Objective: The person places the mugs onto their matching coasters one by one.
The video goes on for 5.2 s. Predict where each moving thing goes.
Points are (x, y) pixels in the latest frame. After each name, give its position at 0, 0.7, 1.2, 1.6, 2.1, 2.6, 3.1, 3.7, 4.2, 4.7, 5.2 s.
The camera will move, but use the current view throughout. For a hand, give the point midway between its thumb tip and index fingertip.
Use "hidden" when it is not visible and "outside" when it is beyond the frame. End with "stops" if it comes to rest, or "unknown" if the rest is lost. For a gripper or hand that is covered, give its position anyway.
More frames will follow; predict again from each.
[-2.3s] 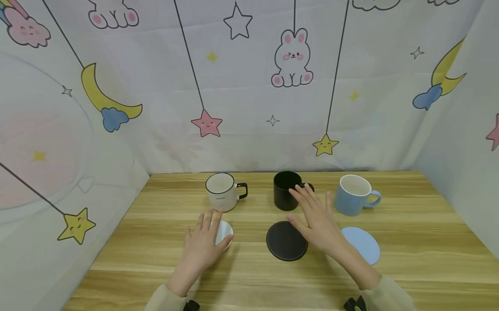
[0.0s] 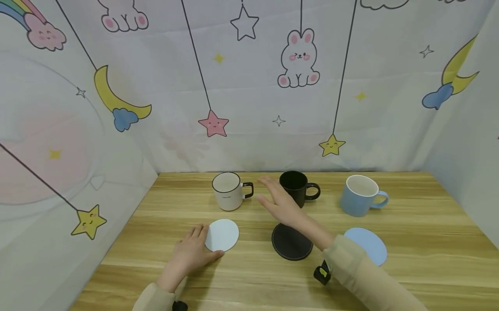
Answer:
right hand: (253, 187) (244, 182) (240, 185) (238, 183) (237, 182) (237, 184) (238, 185) (238, 187) (237, 188) (237, 190) (236, 194)

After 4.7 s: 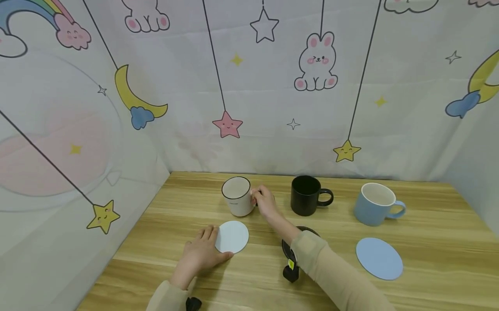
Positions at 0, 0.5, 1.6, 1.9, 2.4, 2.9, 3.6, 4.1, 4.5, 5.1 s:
white mug with black rim and handle: (238, 196) (235, 198) (229, 217) (229, 219) (230, 223) stops
right hand: (248, 192) (248, 196) (244, 214) (244, 216) (245, 218) (244, 219) (242, 220) (242, 218) (248, 214) (267, 214)

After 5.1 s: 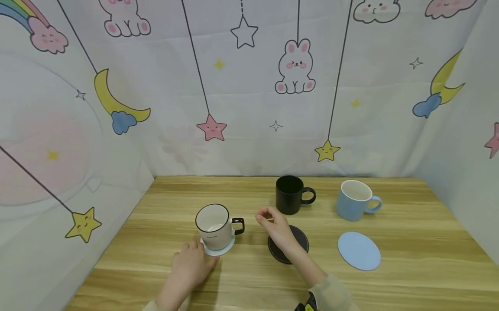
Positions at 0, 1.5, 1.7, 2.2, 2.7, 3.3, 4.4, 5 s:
left hand: (207, 249) (249, 248) (253, 245) (260, 243) (270, 237) (273, 241) stops
right hand: (252, 214) (292, 203) (295, 201) (306, 195) (307, 187) (303, 184) (300, 186) (299, 187)

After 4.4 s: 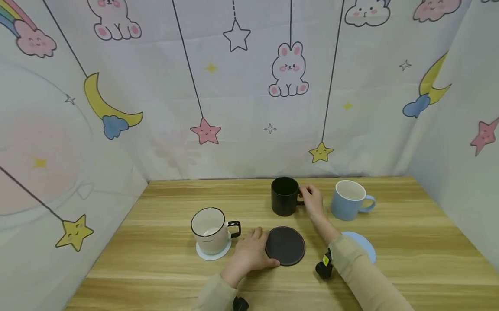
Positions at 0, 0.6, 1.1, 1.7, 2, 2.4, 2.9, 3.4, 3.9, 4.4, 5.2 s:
black mug: (285, 196) (285, 197) (285, 197) (282, 197) (282, 196) (281, 194) (283, 198) (284, 209) (286, 218) (287, 226) (284, 234)
right hand: (295, 187) (295, 188) (295, 191) (291, 190) (292, 189) (294, 189) (297, 193) (298, 203) (302, 211) (302, 218) (299, 224)

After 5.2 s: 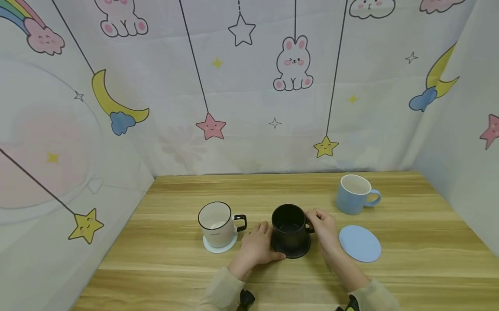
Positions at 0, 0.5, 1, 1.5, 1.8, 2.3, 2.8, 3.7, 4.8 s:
left hand: (275, 239) (275, 238) (275, 238) (274, 241) (273, 244) (276, 253) (288, 259) (309, 259) (333, 248)
right hand: (304, 218) (305, 217) (306, 218) (303, 212) (303, 212) (318, 212) (328, 217) (347, 221) (362, 209)

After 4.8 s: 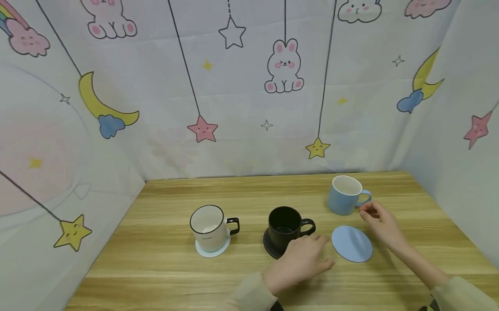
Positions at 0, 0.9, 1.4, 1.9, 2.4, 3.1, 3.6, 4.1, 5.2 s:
left hand: (325, 249) (336, 240) stops
right hand: (354, 209) (361, 191) (362, 184) (359, 182) (356, 184) (354, 188) stops

